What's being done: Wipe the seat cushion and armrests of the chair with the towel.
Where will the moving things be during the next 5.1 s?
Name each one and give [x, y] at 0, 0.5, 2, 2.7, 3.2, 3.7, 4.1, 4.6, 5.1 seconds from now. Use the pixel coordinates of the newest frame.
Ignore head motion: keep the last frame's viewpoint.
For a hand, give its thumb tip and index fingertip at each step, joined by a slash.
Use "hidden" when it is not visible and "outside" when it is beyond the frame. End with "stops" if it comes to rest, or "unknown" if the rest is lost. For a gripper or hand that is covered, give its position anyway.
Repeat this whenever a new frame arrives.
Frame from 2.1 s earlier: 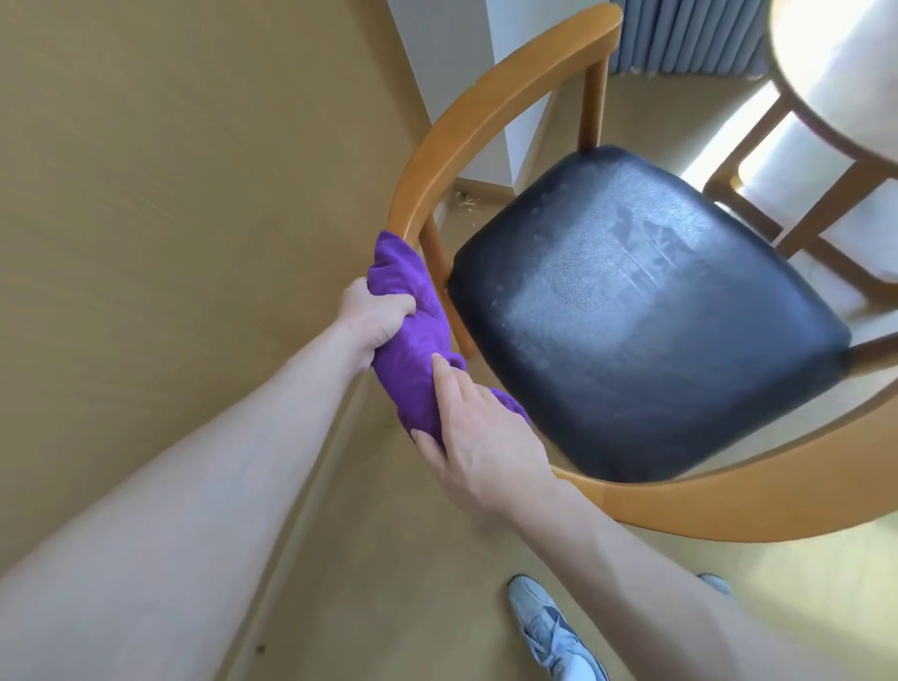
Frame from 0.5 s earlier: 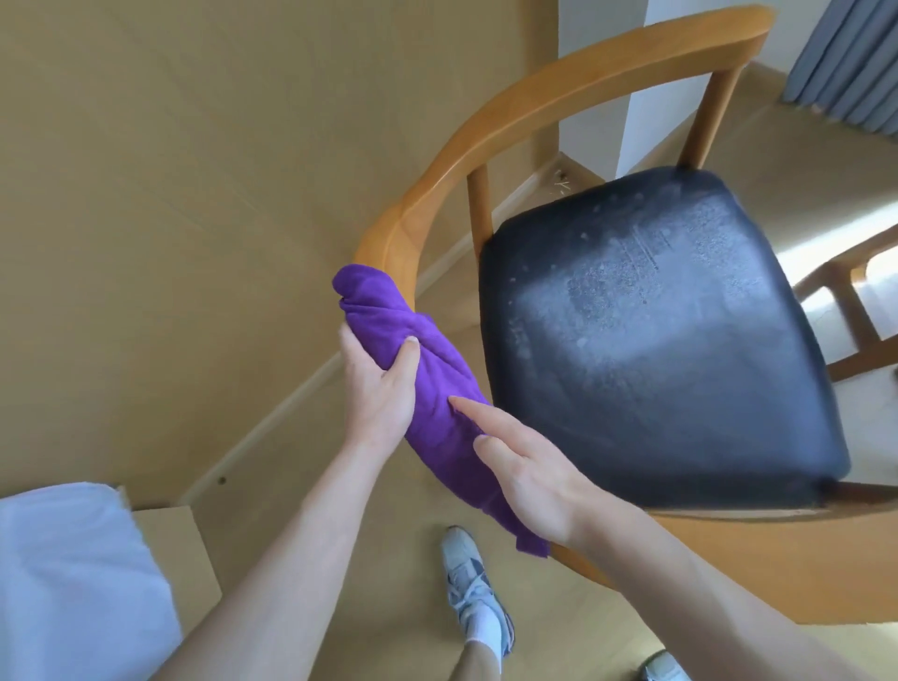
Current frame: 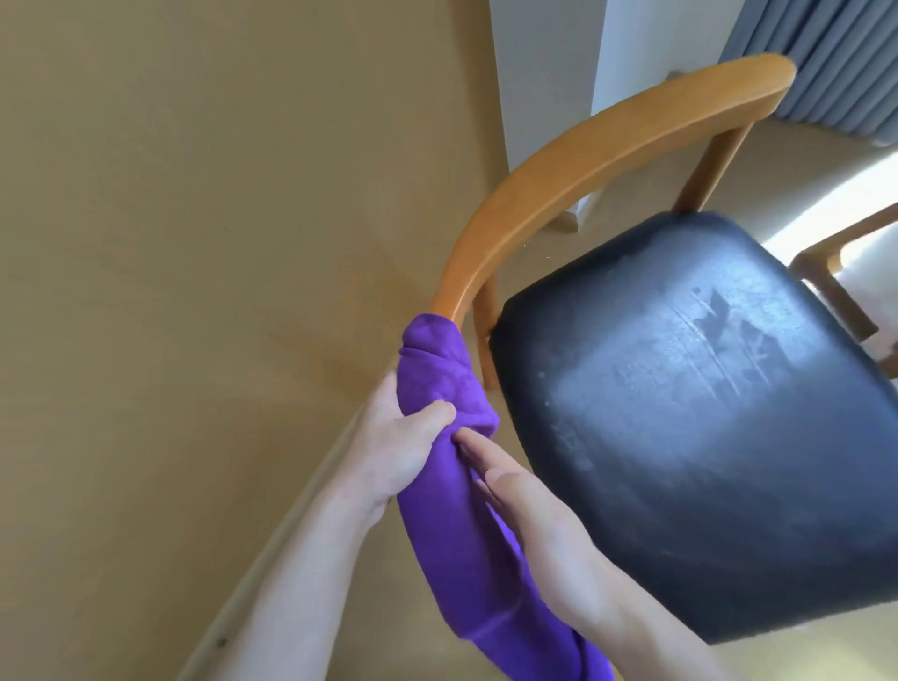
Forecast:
purple towel: [460, 506] [454, 373] [607, 178] [655, 152] [656, 155] [693, 134] [584, 168] [470, 297] [441, 364]
left hand: [445, 413]/[454, 388] [466, 307]/[469, 279] [599, 149]/[577, 132] [661, 104]/[632, 97] [644, 107]/[612, 103] [709, 83]/[676, 79] [569, 143]/[550, 164] [444, 277]/[449, 292] [414, 329]/[433, 354]

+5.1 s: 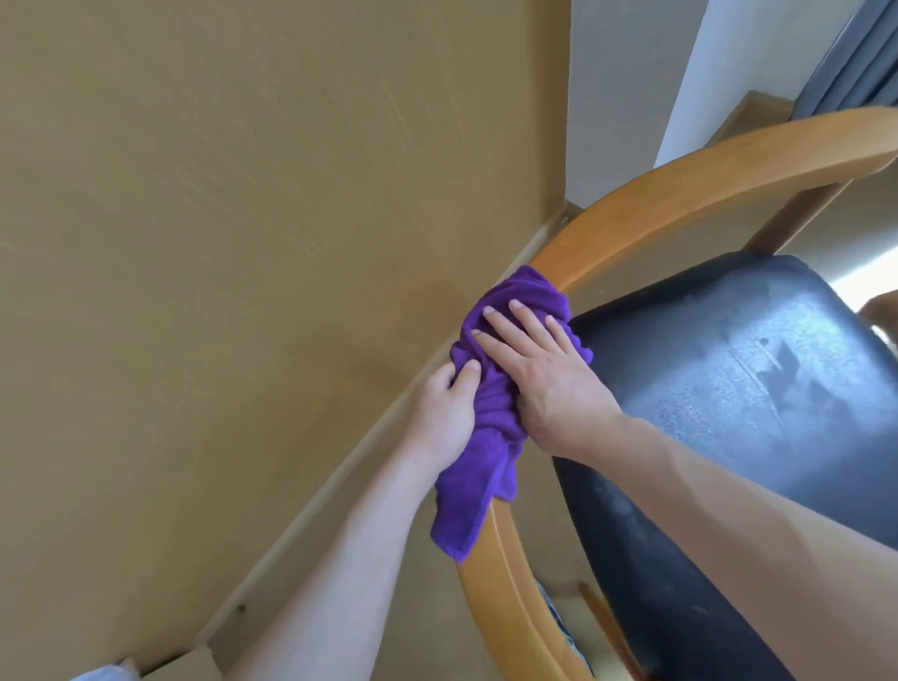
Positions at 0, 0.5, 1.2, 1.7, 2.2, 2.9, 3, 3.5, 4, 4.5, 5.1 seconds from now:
purple towel: [494, 400] [484, 507] [537, 629] outside outside outside outside outside outside outside outside
left hand: [470, 362]/[487, 389] [448, 468]/[468, 458] outside/[493, 632] outside outside outside outside outside outside outside outside
right hand: [518, 384]/[475, 323] [518, 491]/[461, 419] outside/[545, 608] outside outside outside outside outside outside outside outside

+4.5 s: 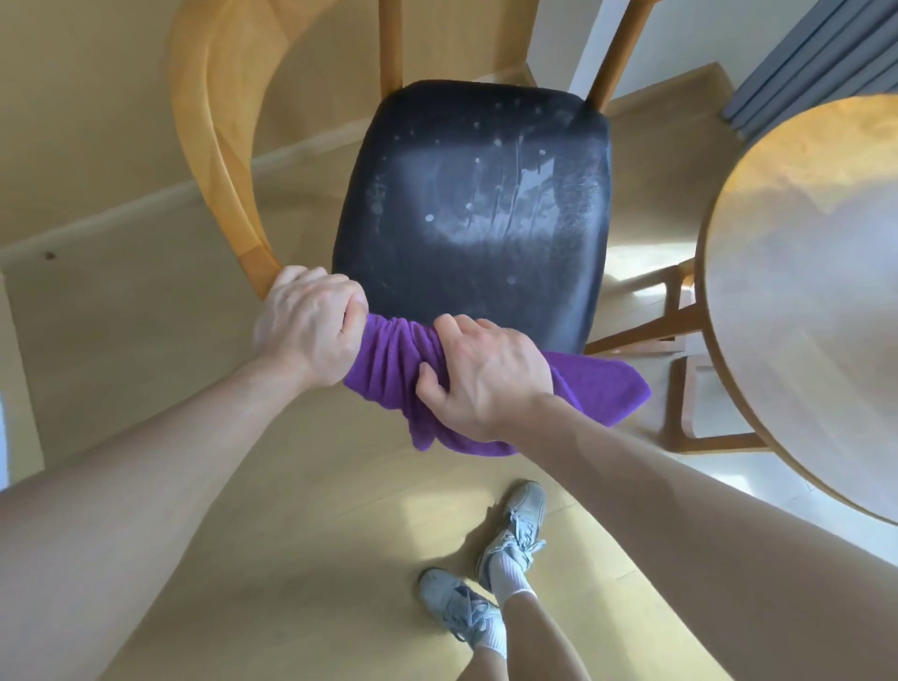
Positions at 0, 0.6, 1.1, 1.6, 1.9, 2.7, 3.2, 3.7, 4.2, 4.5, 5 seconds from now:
purple towel: [477, 382] [520, 388] [494, 379] [504, 382] [482, 373] [490, 375] [463, 378] [294, 285] [270, 258] [236, 152] [244, 190]
left hand: [346, 294]/[348, 322] [351, 296]/[351, 320] [348, 297]/[345, 326] [350, 303]/[349, 328] [348, 296]/[342, 321] [348, 298]/[347, 323] [338, 275]/[357, 271] [207, 300]/[227, 274] [250, 229]/[222, 189] [208, 122]/[200, 104] [235, 212]/[216, 180]
right hand: [421, 365]/[452, 356] [535, 439]/[540, 362] [442, 417]/[460, 344] [480, 435]/[494, 365] [406, 414]/[426, 346] [478, 426]/[477, 344] [383, 406]/[417, 354] [235, 290]/[271, 258] [271, 226]/[258, 197] [203, 116]/[223, 106] [282, 226]/[247, 176]

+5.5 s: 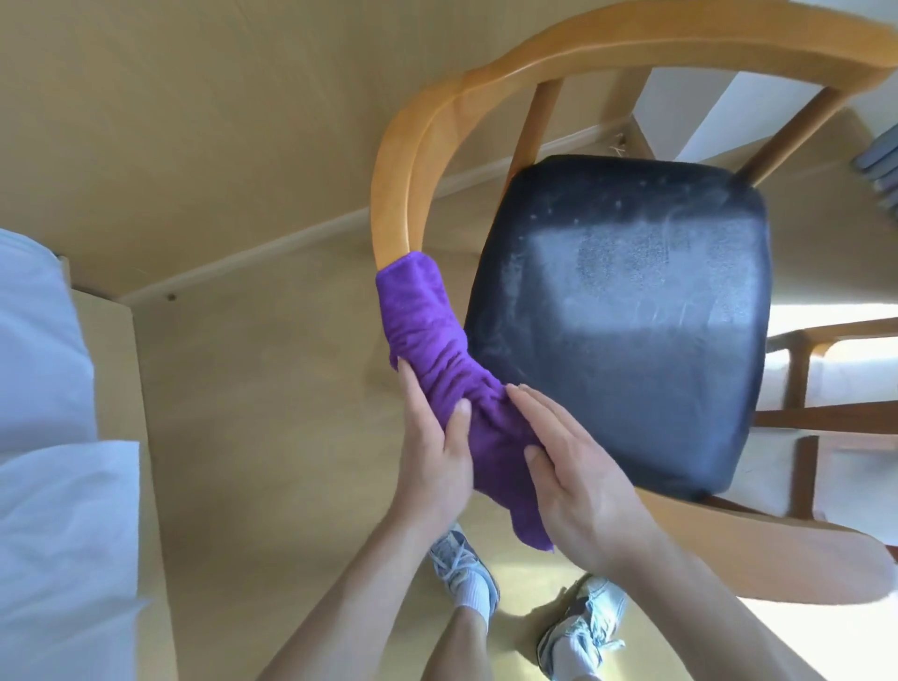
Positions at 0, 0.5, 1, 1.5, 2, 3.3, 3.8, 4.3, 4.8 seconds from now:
purple towel: [463, 390] [428, 279] [426, 227] [430, 223] [428, 188] [601, 68] [693, 50] [780, 70] [847, 113]
left hand: [458, 395]/[402, 347] [418, 252]/[360, 207] [411, 200]/[365, 159] [420, 210]/[393, 160] [424, 179]/[418, 174] [597, 79]/[618, 20] [708, 71]/[734, 10] [827, 78]/[807, 31] [854, 115]/outside
right hand: [533, 447]/[508, 392] [474, 384]/[489, 423] [470, 319]/[464, 371] [475, 221]/[449, 231] [478, 123]/[465, 94] [671, 28]/[667, 44] [799, 1]/[796, 21] outside outside

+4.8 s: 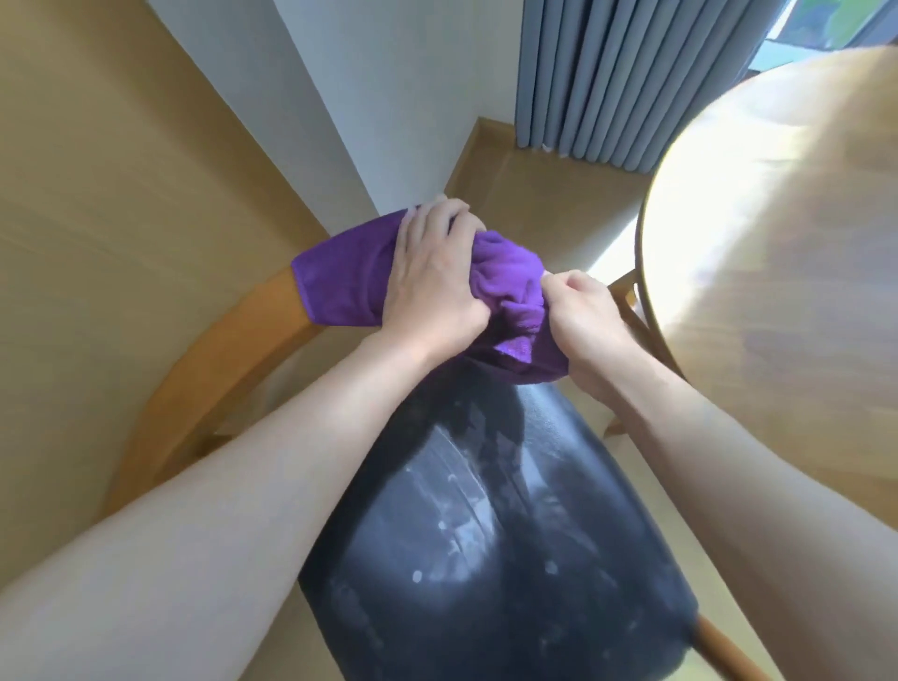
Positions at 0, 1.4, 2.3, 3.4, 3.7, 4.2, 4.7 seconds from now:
purple towel: [456, 288] [448, 565] [435, 518] [424, 489] [419, 528] [455, 467] [476, 389]
left hand: [462, 293]/[474, 247] [391, 551]/[385, 570] [351, 601]/[347, 556] [303, 657]/[284, 665] [320, 579]/[320, 576] [374, 505]/[340, 459] [446, 393]/[420, 352]
right hand: [542, 276]/[540, 294] [469, 503]/[495, 511] [562, 519]/[556, 460] [586, 619]/[547, 564] [543, 562]/[504, 530] [392, 510]/[401, 443] [498, 366]/[502, 332]

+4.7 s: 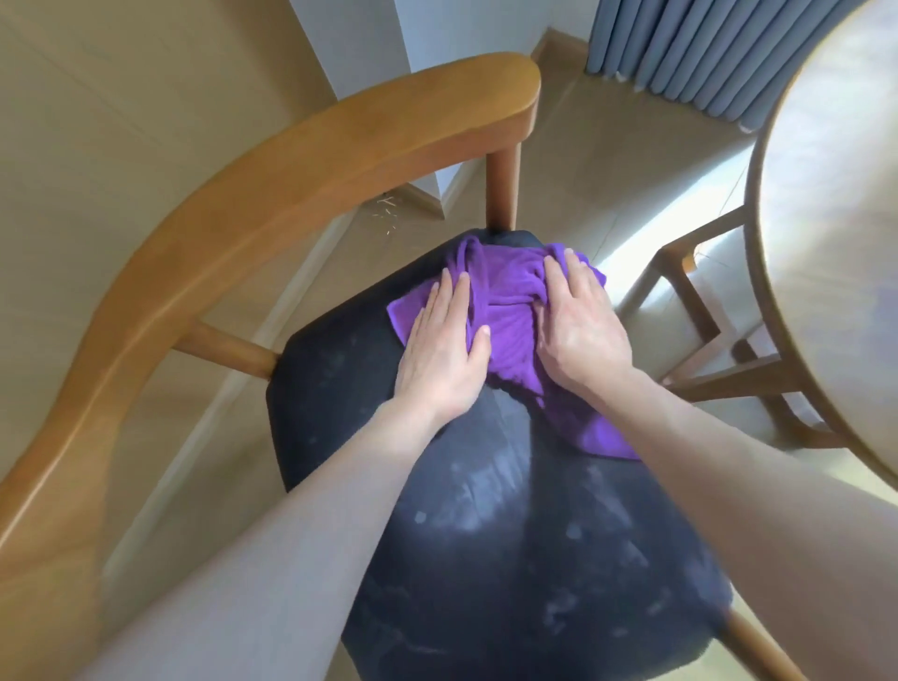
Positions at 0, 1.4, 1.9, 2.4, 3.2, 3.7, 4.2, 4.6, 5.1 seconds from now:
purple towel: [516, 323] [472, 320] [496, 297] [494, 300] [477, 367] [445, 369] [422, 358] [370, 398] [364, 439]
left hand: [482, 322]/[457, 271] [387, 432]/[349, 331] [388, 431]/[349, 329] [388, 431]/[349, 329] [385, 432]/[347, 329] [224, 443]/[257, 399] [142, 467]/[181, 471] [117, 466]/[135, 481] [130, 464]/[145, 477]
right hand: [546, 300]/[556, 262] [386, 316]/[387, 289] [477, 267]/[487, 247] [488, 271]/[501, 250] [474, 326]/[483, 279] [373, 373]/[368, 319] [345, 343]/[364, 303] [283, 393]/[291, 356] [320, 434]/[311, 432]

